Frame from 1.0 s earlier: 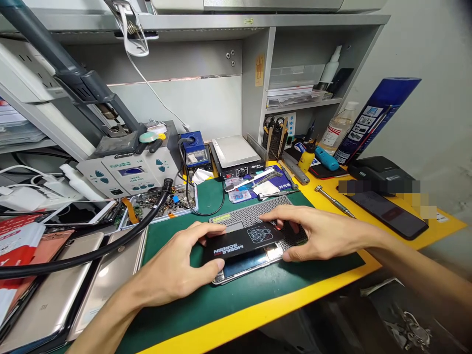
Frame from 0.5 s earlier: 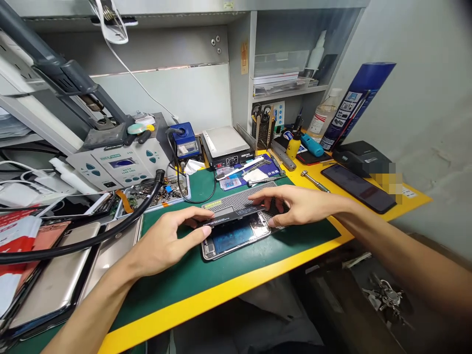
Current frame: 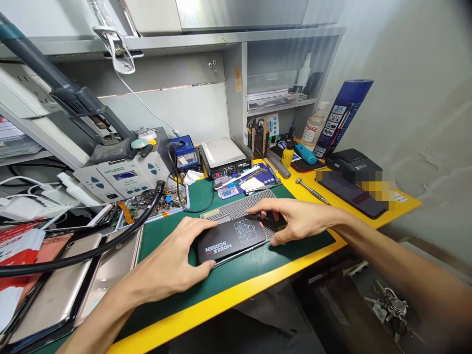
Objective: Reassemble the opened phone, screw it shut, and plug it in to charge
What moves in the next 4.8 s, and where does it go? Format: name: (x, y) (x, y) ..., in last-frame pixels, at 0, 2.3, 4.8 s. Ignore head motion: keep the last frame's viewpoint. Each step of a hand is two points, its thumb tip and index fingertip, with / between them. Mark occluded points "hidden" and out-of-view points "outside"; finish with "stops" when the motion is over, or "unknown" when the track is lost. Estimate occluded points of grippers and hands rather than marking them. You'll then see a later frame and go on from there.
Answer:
smartphone with black printed screen film: (235, 239) (238, 273) (231, 314)
left hand: (208, 258)/(218, 225) (212, 288)/(196, 254) unknown
right hand: (273, 245)/(247, 214) (245, 238)/(210, 269) (240, 283)/(213, 327)

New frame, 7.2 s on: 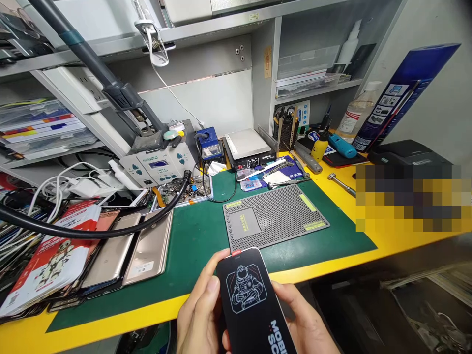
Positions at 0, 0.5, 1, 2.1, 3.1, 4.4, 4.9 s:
smartphone with black printed screen film: (251, 306) (252, 312) (252, 313) (251, 315) (251, 317) (262, 264) (265, 310)
left hand: (221, 267)/(222, 253) (221, 270)/(225, 253) (219, 270)/(223, 253) (217, 272)/(222, 254) (216, 275)/(224, 254) (251, 309)/(226, 255) (222, 309)/(237, 266)
right hand: (263, 278)/(235, 311) (264, 282)/(226, 324) (265, 283)/(225, 329) (259, 283)/(223, 328) (264, 285)/(226, 323) (273, 234)/(231, 256) (261, 256)/(245, 324)

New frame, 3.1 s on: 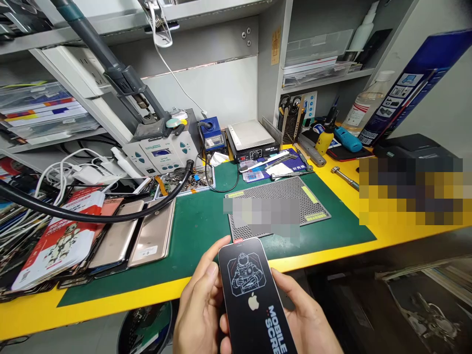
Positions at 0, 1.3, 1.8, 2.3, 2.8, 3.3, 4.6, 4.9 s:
smartphone with black printed screen film: (252, 297) (264, 249) (266, 289) (255, 246) (261, 216) stops
left hand: (219, 257)/(226, 240) (252, 290)/(229, 241) (226, 286)/(240, 248) (227, 255)/(221, 210) (243, 241)/(237, 210) (242, 233)/(239, 210) (241, 245)/(236, 201) (232, 237)/(235, 205)
right hand: (265, 269)/(228, 302) (276, 222)/(234, 240) (263, 241)/(247, 302) (289, 291)/(263, 212) (289, 231)/(263, 187) (294, 225)/(263, 195) (300, 218)/(267, 197) (290, 219)/(263, 197)

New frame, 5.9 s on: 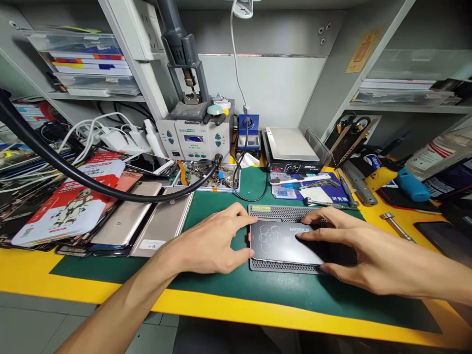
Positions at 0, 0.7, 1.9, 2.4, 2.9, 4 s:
left hand: (253, 252)/(264, 222) (259, 241)/(261, 224) (253, 232)/(257, 231) (254, 236)/(255, 228) (256, 243)/(255, 226) (266, 256)/(259, 227)

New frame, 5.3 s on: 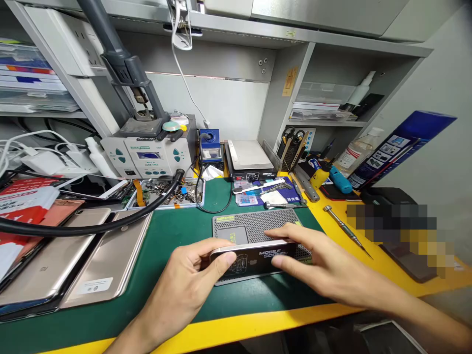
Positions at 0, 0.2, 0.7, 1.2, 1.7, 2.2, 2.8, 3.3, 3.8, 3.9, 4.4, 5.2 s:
smartphone with black printed screen film: (252, 261) (251, 260) (249, 263) (249, 235) (243, 237) (242, 240) (232, 232) (234, 236) (234, 242) (229, 243) (242, 255) (218, 257)
left hand: (237, 254)/(240, 259) (236, 251)/(238, 256) (239, 236)/(240, 240) (236, 235)/(240, 233) (231, 237)/(229, 236) (234, 239)/(237, 237) (227, 237)/(225, 233) (230, 241)/(227, 234) (221, 242)/(224, 239) (221, 243)/(230, 243) (207, 264)/(201, 257) (206, 269)/(221, 267)
right hand: (277, 260)/(265, 239) (278, 246)/(273, 254) (266, 253)/(279, 261) (261, 225)/(256, 226) (259, 225)/(252, 235) (258, 251)/(248, 228) (272, 256)/(253, 223) (266, 259)/(253, 243) (256, 261)/(251, 232) (259, 262)/(246, 254) (268, 266)/(253, 261) (245, 277)/(228, 262)

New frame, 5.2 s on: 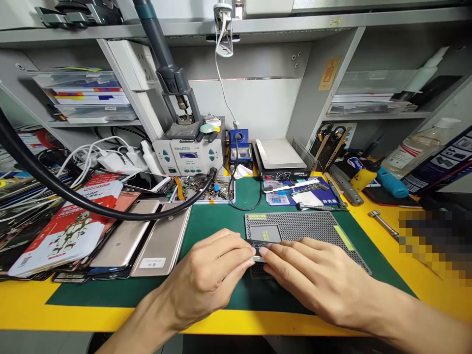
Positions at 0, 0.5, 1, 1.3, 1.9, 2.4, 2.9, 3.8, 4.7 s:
smartphone with black printed screen film: (258, 252) (253, 252) (249, 250) (248, 250) (246, 249) (251, 252) (313, 277) (353, 285) (342, 292)
left hand: (247, 261)/(261, 262) (243, 260)/(254, 262) (241, 260)/(250, 264) (239, 258)/(248, 258) (238, 257)/(248, 256) (241, 252)/(250, 248) (292, 277)/(297, 281) (333, 293)/(354, 292) (319, 296)/(339, 306)
right hand: (287, 274)/(268, 258) (277, 271)/(262, 260) (277, 278)/(255, 258) (268, 273)/(255, 261) (258, 271)/(255, 266) (269, 266)/(258, 263) (351, 306)/(334, 301) (402, 317)/(379, 306) (423, 331)/(393, 319)

